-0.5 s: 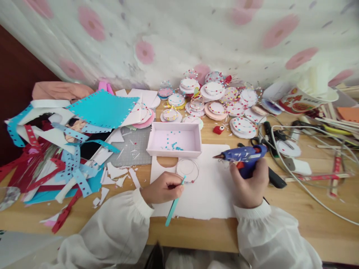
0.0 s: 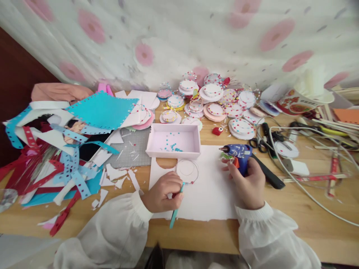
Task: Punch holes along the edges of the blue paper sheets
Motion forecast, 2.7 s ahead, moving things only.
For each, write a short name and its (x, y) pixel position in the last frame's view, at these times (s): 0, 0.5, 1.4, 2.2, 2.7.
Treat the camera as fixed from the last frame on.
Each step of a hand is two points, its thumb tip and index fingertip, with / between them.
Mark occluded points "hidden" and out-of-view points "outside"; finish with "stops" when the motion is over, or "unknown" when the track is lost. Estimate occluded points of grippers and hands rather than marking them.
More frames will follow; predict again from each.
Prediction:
teal tweezers: (177, 205) (178, 205) (191, 220) (209, 191) (208, 188)
thin wire ring with beads: (187, 172) (193, 172) (176, 177) (182, 171) (180, 173)
left hand: (182, 194)/(171, 198) (183, 192)/(172, 197) (189, 189)/(180, 207) (176, 182)/(179, 179) (176, 182)/(171, 181)

